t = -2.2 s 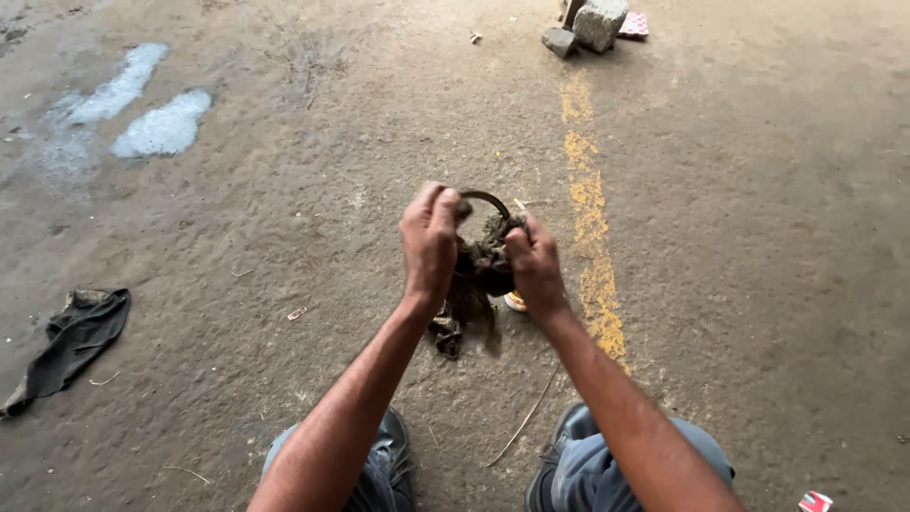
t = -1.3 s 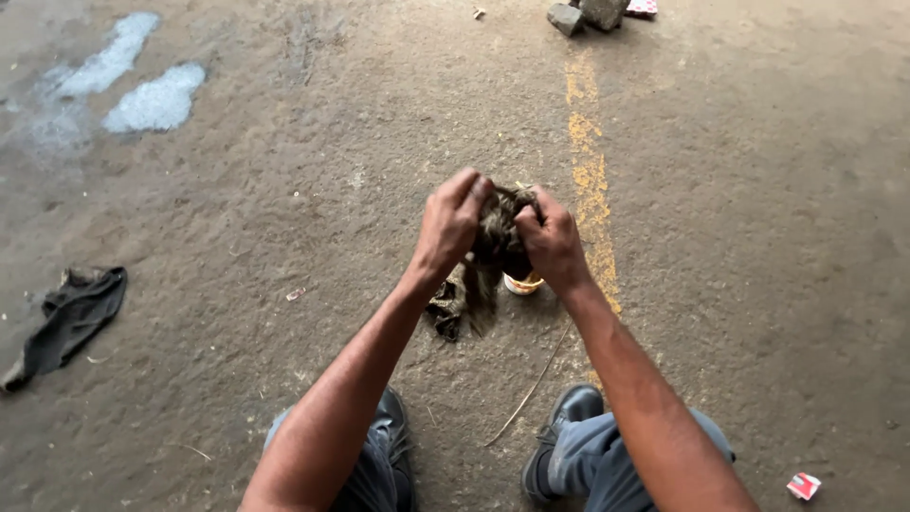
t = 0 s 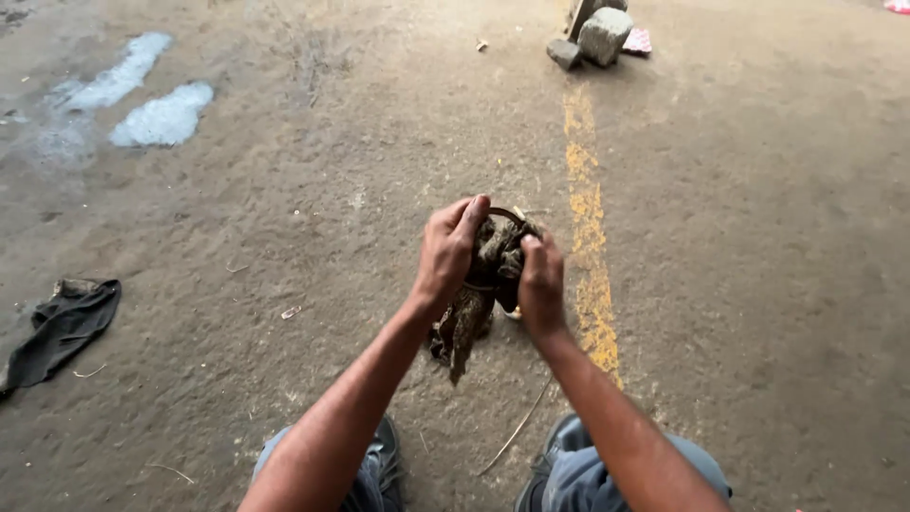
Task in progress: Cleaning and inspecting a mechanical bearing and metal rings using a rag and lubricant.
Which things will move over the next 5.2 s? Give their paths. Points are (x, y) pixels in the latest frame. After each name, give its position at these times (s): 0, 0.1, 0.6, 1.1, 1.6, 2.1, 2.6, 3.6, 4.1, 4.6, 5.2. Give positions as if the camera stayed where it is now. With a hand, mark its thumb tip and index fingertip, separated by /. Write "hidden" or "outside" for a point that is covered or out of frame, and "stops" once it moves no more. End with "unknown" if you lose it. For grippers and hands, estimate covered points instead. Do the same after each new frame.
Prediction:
thin metal ring: (491, 247) (487, 232) (493, 216) (477, 214) (464, 197) (469, 203) (468, 219) (450, 329) stops
dirty olive patterned rag: (486, 270) (489, 268) (496, 257) (489, 259) (469, 298) (472, 257) (464, 287) (601, 259) (650, 293) (698, 327) (513, 283)
left hand: (484, 199)/(493, 224) (463, 187)/(477, 216) (452, 184)/(465, 197) (450, 180)/(469, 193) (415, 183)/(440, 185) (438, 193)/(459, 191) (428, 198)/(452, 197) (459, 340)/(457, 337) (505, 306)/(505, 306) (505, 284)/(503, 278) (487, 252)/(478, 239)
right hand: (525, 243)/(524, 240) (530, 240)/(534, 236) (540, 215)/(527, 231) (525, 226)/(515, 247) (469, 263)/(458, 267) (474, 254)/(472, 255) (474, 260)/(484, 246) (629, 224)/(629, 218) unknown

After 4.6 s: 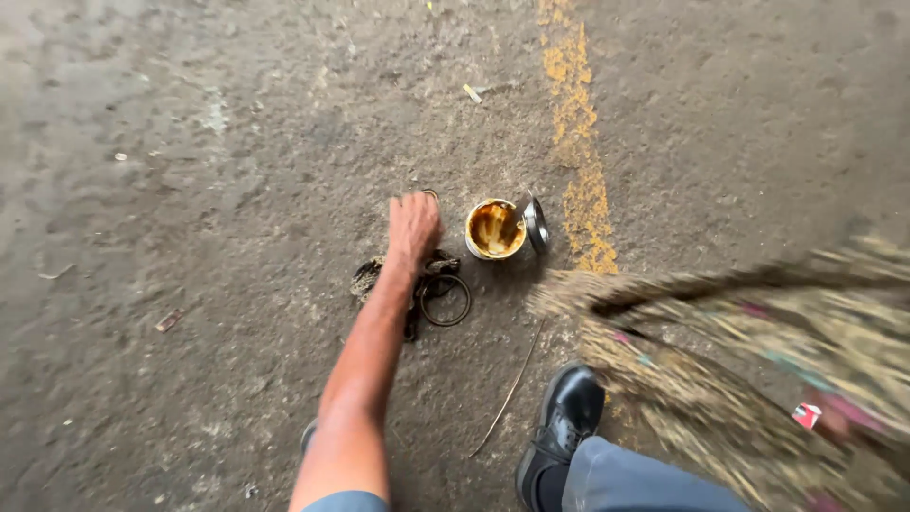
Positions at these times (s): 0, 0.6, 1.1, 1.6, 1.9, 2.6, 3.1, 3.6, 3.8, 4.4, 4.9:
thin metal ring: (421, 210) hidden hidden hidden hidden outside hidden hidden hidden outside hidden
dirty olive patterned rag: (739, 356) (438, 356) (408, 352) (398, 376) (365, 383) (388, 385) (417, 404) (340, 425) (318, 442) (349, 372) (339, 436)
left hand: (432, 215)/(428, 207) (376, 322)/(349, 308) (358, 302)/(342, 299) (301, 263)/(318, 252) (227, 202)/(270, 188) (134, 241)/(271, 160) (315, 253)/(423, 234) (283, 228)/(408, 216) (221, 239)/(359, 193) (160, 237)/(294, 172) (165, 274)/(283, 180)
right hand: (827, 321)/(812, 303) (421, 313)/(425, 291) (387, 298)/(395, 289) (372, 314)/(385, 296) (348, 321)/(359, 303) (434, 279)/(442, 264) (407, 296)/(386, 276) (330, 377)/(302, 359) (319, 410)/(285, 389) (352, 333)/(342, 316) (331, 355)/(316, 339)

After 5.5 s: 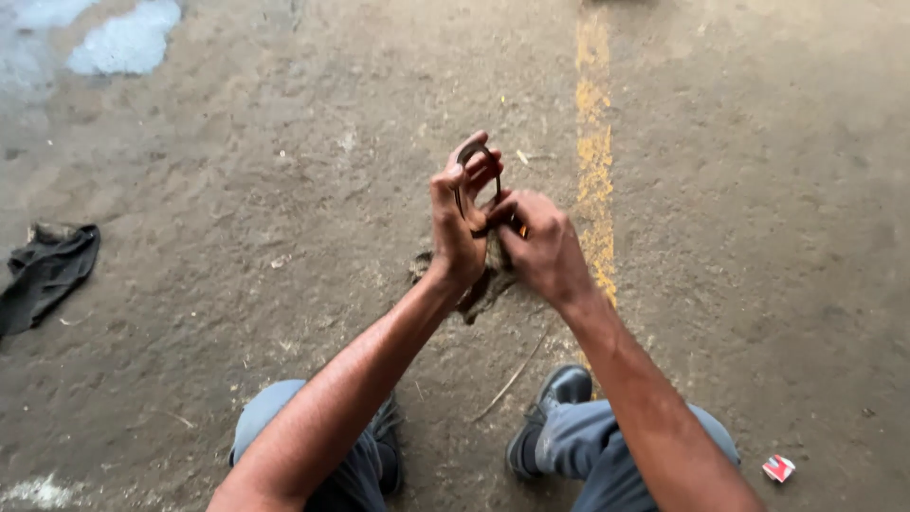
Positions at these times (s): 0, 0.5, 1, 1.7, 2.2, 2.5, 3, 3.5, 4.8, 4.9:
thin metal ring: (479, 189) (478, 193) (479, 192) (507, 213) (504, 218) (509, 222) (506, 220) (510, 212) (475, 173) (488, 183)
dirty olive patterned rag: (491, 277) (490, 279) (494, 276) (531, 240) (511, 240) (510, 248) (503, 252) (505, 256) (516, 257) (537, 224)
left hand: (456, 170)/(480, 136) (451, 170)/(477, 139) (448, 169)/(480, 145) (485, 187)/(520, 168) (490, 184)/(519, 177) (481, 174)/(527, 187) (492, 174)/(523, 184) (508, 203)/(535, 182) (460, 191)/(468, 133) (471, 197)/(485, 141)
right hand: (494, 224)/(493, 218) (488, 233)/(488, 228) (494, 227)/(494, 227) (540, 186)/(544, 180) (518, 190)/(513, 179) (512, 189)/(510, 177) (507, 190)/(507, 180) (516, 190)/(516, 181) (571, 193)/(568, 193) (593, 177)/(588, 176)

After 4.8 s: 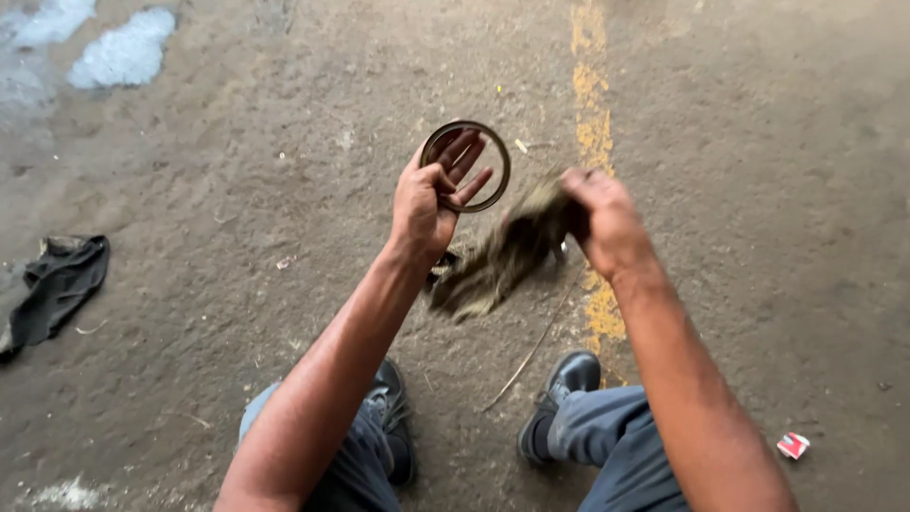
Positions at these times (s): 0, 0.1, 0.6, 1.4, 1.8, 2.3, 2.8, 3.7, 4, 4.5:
thin metal ring: (465, 166) (479, 176) (519, 190) (523, 193) (507, 239) (507, 248) (494, 166) (479, 172) (483, 183) (515, 242)
dirty olive patterned rag: (512, 249) (531, 214) (542, 226) (522, 235) (520, 239) (514, 245) (522, 230) (524, 260) (511, 312) (494, 340)
left hand: (451, 185)/(456, 127) (462, 191)/(473, 134) (496, 177)/(515, 183) (501, 173)/(517, 182) (505, 194)/(513, 205) (502, 198)/(509, 199) (456, 147)/(474, 150) (444, 153)/(452, 158) (444, 154)/(455, 160) (503, 197)/(502, 207)
right hand: (563, 181)/(560, 181) (584, 163)/(579, 163) (553, 174)/(547, 166) (554, 172)/(556, 168) (526, 196)/(523, 197) (522, 199)/(520, 198) (550, 180)/(539, 171) (502, 215)/(496, 210) (502, 257)/(501, 249) (521, 195)/(515, 203)

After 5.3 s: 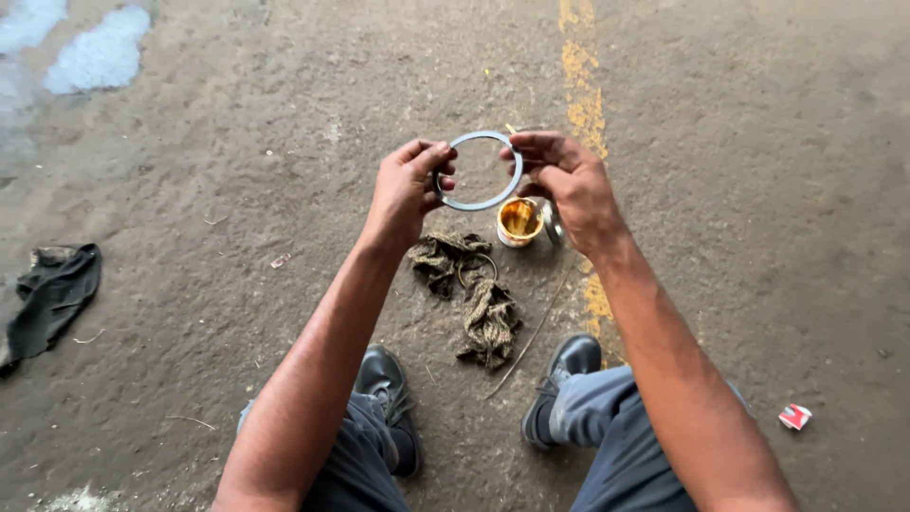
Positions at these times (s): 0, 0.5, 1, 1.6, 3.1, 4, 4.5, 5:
thin metal ring: (478, 171) (505, 114) (500, 132) (497, 220) (452, 240) stops
dirty olive patterned rag: (489, 323) (489, 323) (489, 323) (489, 323) (497, 314) (487, 233) (557, 141) (515, 162)
steel ball bearing: (552, 222) (552, 222) (552, 222) (552, 222) (573, 211) (477, 129) (463, 162) (501, 184)
left hand: (448, 149)/(454, 157) (455, 133)/(458, 130) (453, 137)/(460, 115) (468, 203)/(475, 193) (481, 261)/(479, 271) (422, 134)/(453, 146) (425, 131)/(449, 156) (467, 142)/(498, 185)
right hand: (535, 161)/(517, 141) (545, 138)/(536, 139) (538, 156)/(529, 158) (570, 140)/(565, 147) (583, 206)/(581, 210) (514, 167)/(489, 142) (576, 129)/(562, 115) (546, 130)/(516, 149)

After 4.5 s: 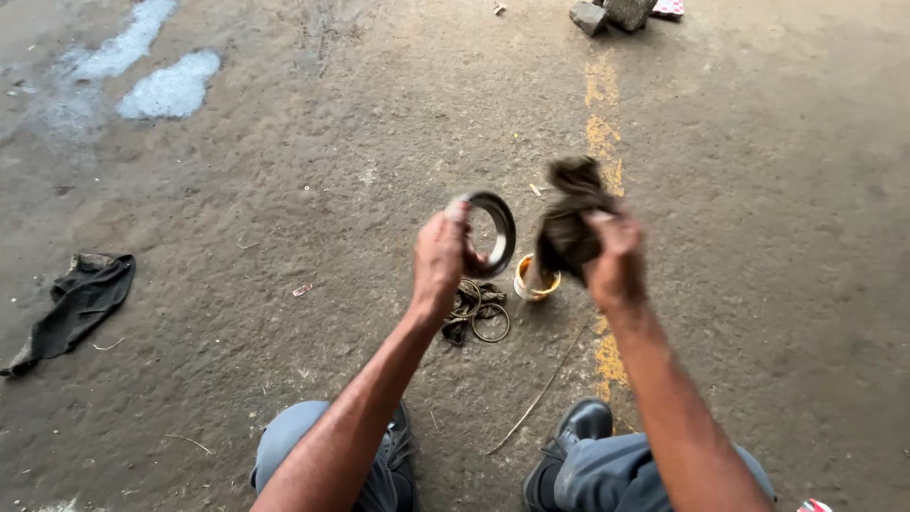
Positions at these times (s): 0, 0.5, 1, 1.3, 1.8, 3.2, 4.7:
dirty olive patterned rag: (572, 225) (535, 240) (518, 263) (556, 220) (608, 271) (553, 281) (523, 306)
steel ball bearing: (483, 235) (517, 258) (521, 289) (521, 260) (627, 223) (536, 253) (528, 269)
left hand: (451, 203)/(470, 225) (488, 217)/(513, 257) (485, 224)/(512, 262) (478, 210)/(500, 249) (534, 287)/(534, 291) (493, 194)/(519, 222) (521, 192)/(525, 195)
right hand: (589, 213)/(577, 199) (562, 212)/(533, 226) (550, 225)/(529, 244) (570, 217)/(539, 228) (673, 211)/(645, 218) (603, 198)/(565, 227) (591, 198)/(550, 228)

